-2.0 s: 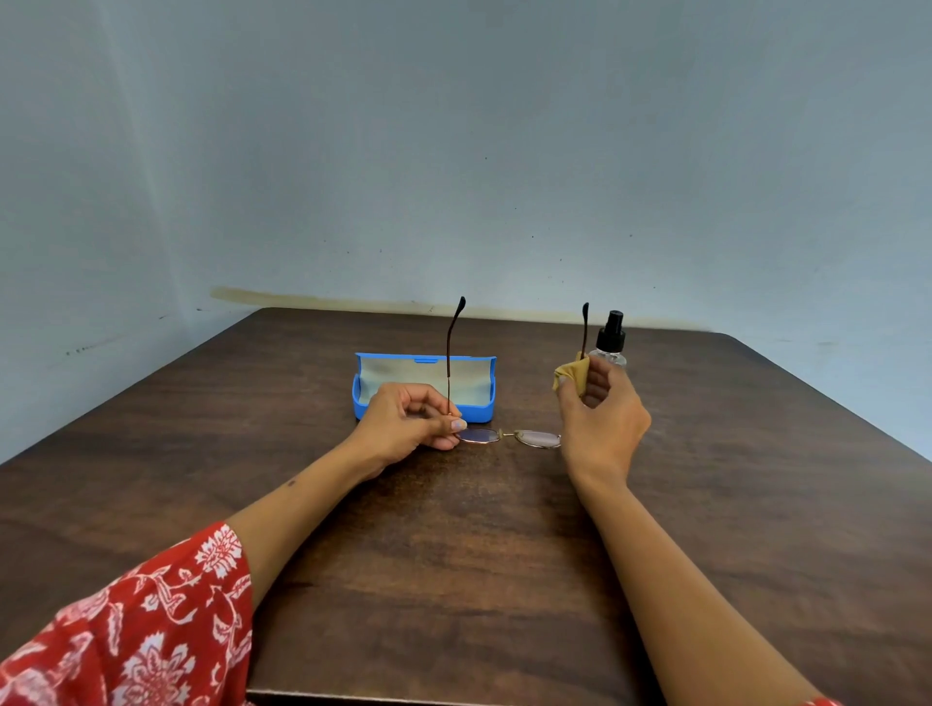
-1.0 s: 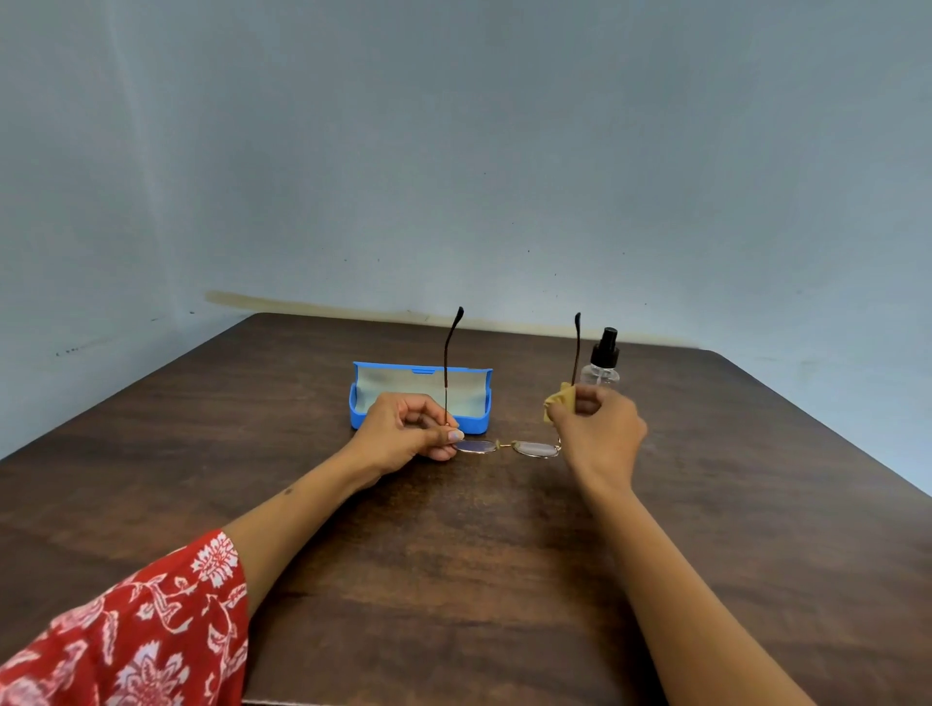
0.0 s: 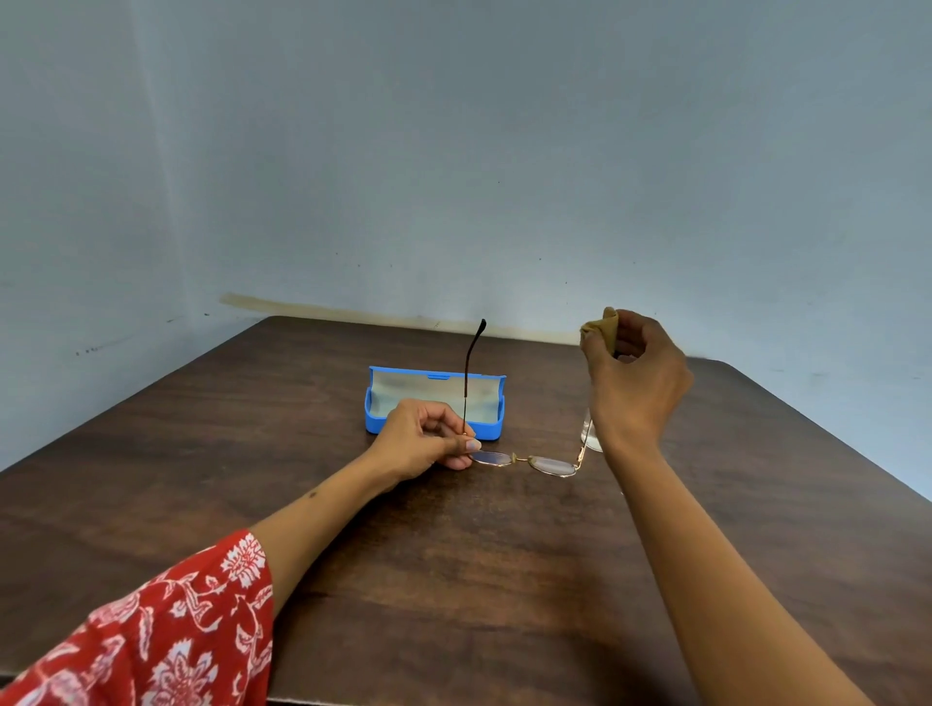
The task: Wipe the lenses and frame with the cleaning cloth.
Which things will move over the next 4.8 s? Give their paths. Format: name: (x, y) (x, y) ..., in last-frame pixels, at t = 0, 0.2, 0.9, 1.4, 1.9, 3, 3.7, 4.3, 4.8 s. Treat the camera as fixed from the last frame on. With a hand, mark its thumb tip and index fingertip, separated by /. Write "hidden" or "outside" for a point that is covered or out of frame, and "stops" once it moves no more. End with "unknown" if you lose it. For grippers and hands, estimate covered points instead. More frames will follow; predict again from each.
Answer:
yellow cleaning cloth: (601, 329) (602, 298) (474, 400) (458, 412) (457, 406) (463, 363) (472, 347) (470, 345) (466, 358)
right hand: (596, 326)/(610, 313) (597, 299)/(616, 276) (471, 406)/(475, 386) (456, 407)/(453, 390) (458, 401)/(455, 390) (467, 358)/(464, 348) (477, 344)/(477, 330) (477, 338)/(478, 324) (472, 350)/(469, 339)

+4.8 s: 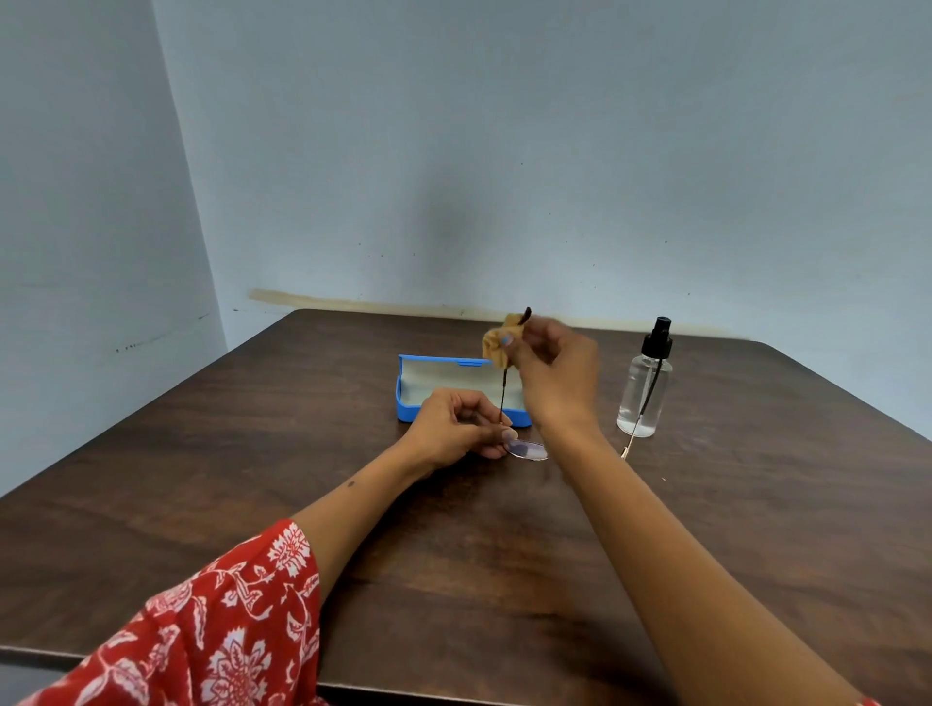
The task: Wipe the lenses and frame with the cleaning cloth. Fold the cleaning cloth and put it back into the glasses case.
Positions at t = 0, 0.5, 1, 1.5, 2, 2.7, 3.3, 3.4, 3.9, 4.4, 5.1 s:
metal-framed eyeglasses: (548, 450) (544, 452) (545, 452) (546, 451) (544, 453) (555, 454) (578, 456) (586, 458) (601, 467) (605, 448) (605, 448)
yellow cleaning cloth: (499, 342) (501, 353) (497, 372) (492, 391) (493, 384) (519, 307) (623, 455) (632, 456) (641, 468) (638, 478) (511, 477)
left hand: (507, 436)/(505, 429) (508, 437)/(507, 429) (505, 436)/(507, 428) (502, 436)/(512, 422) (506, 437)/(510, 423) (510, 437)/(506, 430) (523, 438)/(519, 432) (530, 441)/(529, 433) (544, 450)/(544, 444) (522, 464)/(517, 436) (491, 480)/(488, 463)
right hand: (506, 334)/(503, 323) (508, 343)/(505, 331) (503, 362)/(499, 349) (498, 378)/(495, 367) (500, 372)/(496, 363) (526, 297)/(525, 286) (618, 446)/(619, 440) (629, 446)/(630, 439) (637, 448)/(641, 446) (653, 472)/(635, 452) (540, 456)/(503, 458)

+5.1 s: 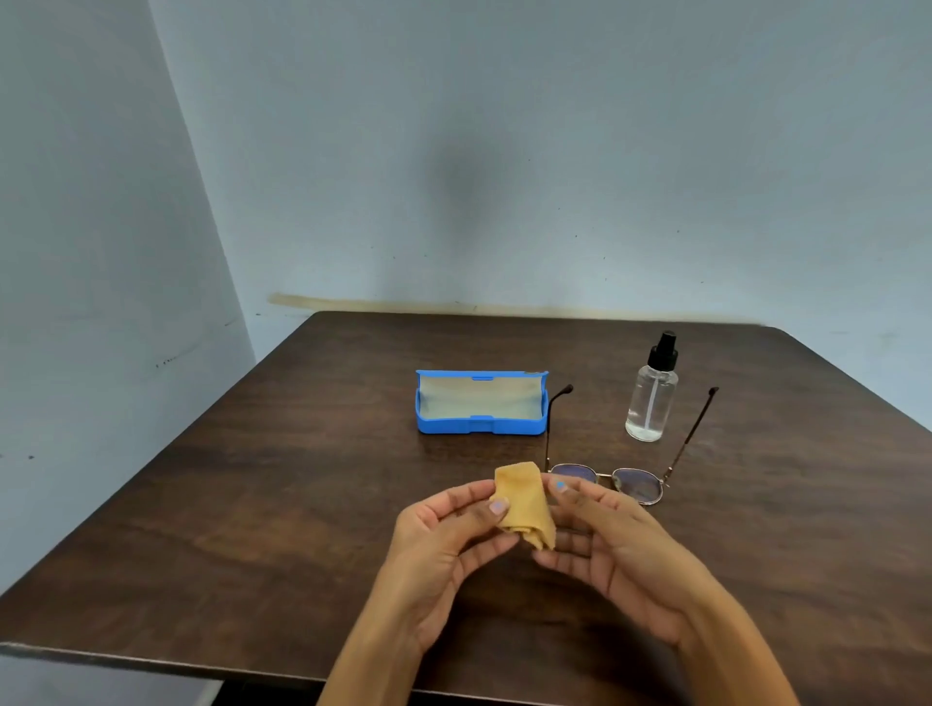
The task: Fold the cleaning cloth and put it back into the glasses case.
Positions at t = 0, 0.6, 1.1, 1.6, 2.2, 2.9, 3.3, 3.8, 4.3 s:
yellow cleaning cloth: (524, 504) (473, 500) (440, 489) (422, 497) (425, 495) (390, 494) (385, 468) (437, 398) (467, 396)
left hand: (506, 509)/(503, 487) (463, 508)/(461, 496) (459, 497)/(459, 480) (444, 498)/(440, 472) (455, 504)/(446, 476) (414, 510)/(403, 513) (374, 468)/(368, 461) (419, 398)/(411, 397) (442, 391)/(430, 404)
right hand: (549, 489)/(517, 485) (492, 483)/(488, 475) (459, 447)/(449, 430) (439, 455)/(464, 477) (446, 462)/(453, 458) (460, 432)/(454, 417) (427, 490)/(436, 485) (492, 395)/(496, 401) (519, 391)/(528, 395)

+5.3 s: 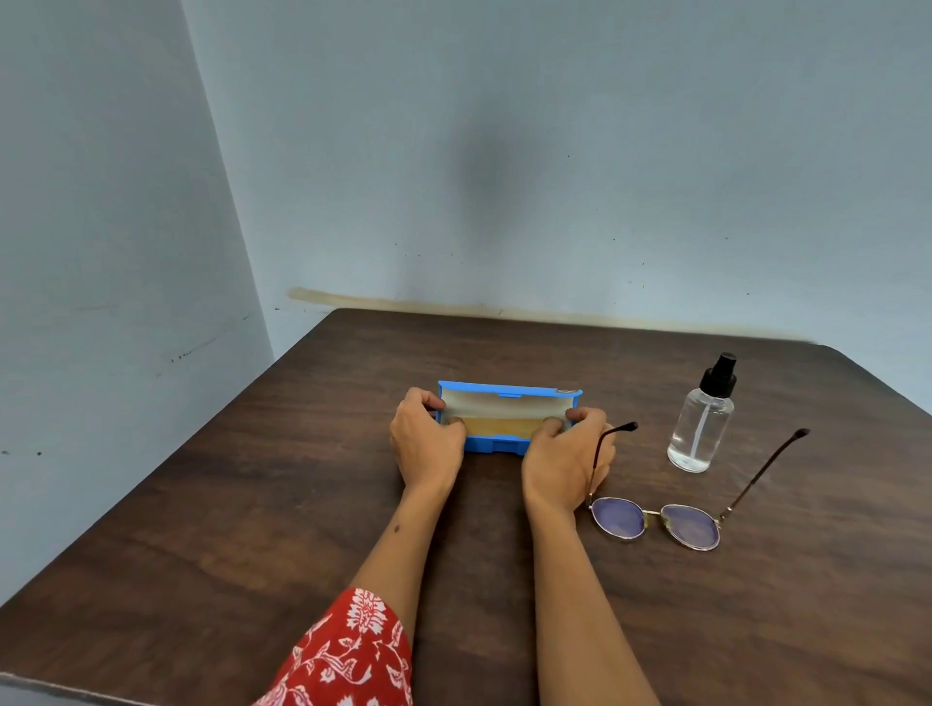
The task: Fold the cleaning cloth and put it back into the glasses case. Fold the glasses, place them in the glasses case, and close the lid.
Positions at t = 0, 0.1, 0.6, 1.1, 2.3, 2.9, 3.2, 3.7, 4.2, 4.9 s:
metal-framed eyeglasses: (652, 512) (652, 512) (652, 512) (652, 512) (608, 506) (611, 507) (612, 508) (591, 500) (536, 462) (509, 416)
left hand: (452, 422)/(445, 404) (452, 414)/(440, 401) (425, 408)/(412, 390) (612, 482)/(562, 441) (563, 480)/(568, 467) (586, 504)/(561, 464) (561, 491)/(564, 471) (542, 468)/(527, 462) (479, 422)/(473, 446) (452, 403)/(453, 411)
right hand: (565, 422)/(574, 413) (567, 417)/(583, 410) (540, 421)/(555, 392) (727, 453)/(821, 432) (683, 485)/(683, 471) (641, 490)/(629, 481) (645, 490)/(633, 485) (632, 485)/(647, 495) (589, 472)/(585, 466) (553, 417)/(554, 417)

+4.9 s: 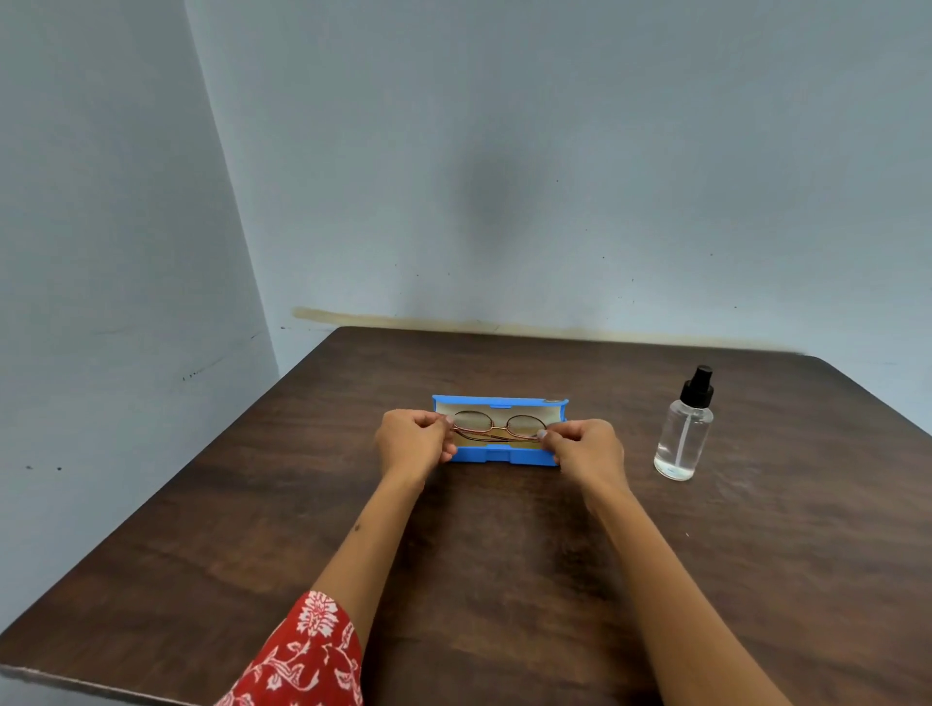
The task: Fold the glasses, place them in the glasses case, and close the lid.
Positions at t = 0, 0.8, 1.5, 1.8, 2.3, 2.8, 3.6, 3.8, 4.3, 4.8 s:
metal-framed eyeglasses: (499, 426) (556, 453) (556, 453) (556, 453) (556, 453) (557, 457) (560, 460) (552, 460) (551, 461) (544, 460)
blue glasses case: (499, 429) (499, 429) (551, 444) (549, 451) stops
left hand: (447, 415)/(448, 423) (434, 398)/(422, 392) (524, 402)/(486, 403) (533, 429)/(490, 410) (551, 449)/(489, 395) (533, 451)/(494, 399) (548, 452)/(500, 406) (534, 451)/(495, 405) (526, 449)/(490, 402) (525, 414)/(511, 417)
right hand: (542, 427)/(544, 427) (575, 396)/(594, 394) (581, 408)/(619, 415) (575, 433)/(615, 423) (573, 456)/(617, 410) (574, 454)/(615, 411) (564, 460)/(615, 415) (576, 458)/(615, 413) (583, 450)/(612, 417) (577, 445)/(602, 419)

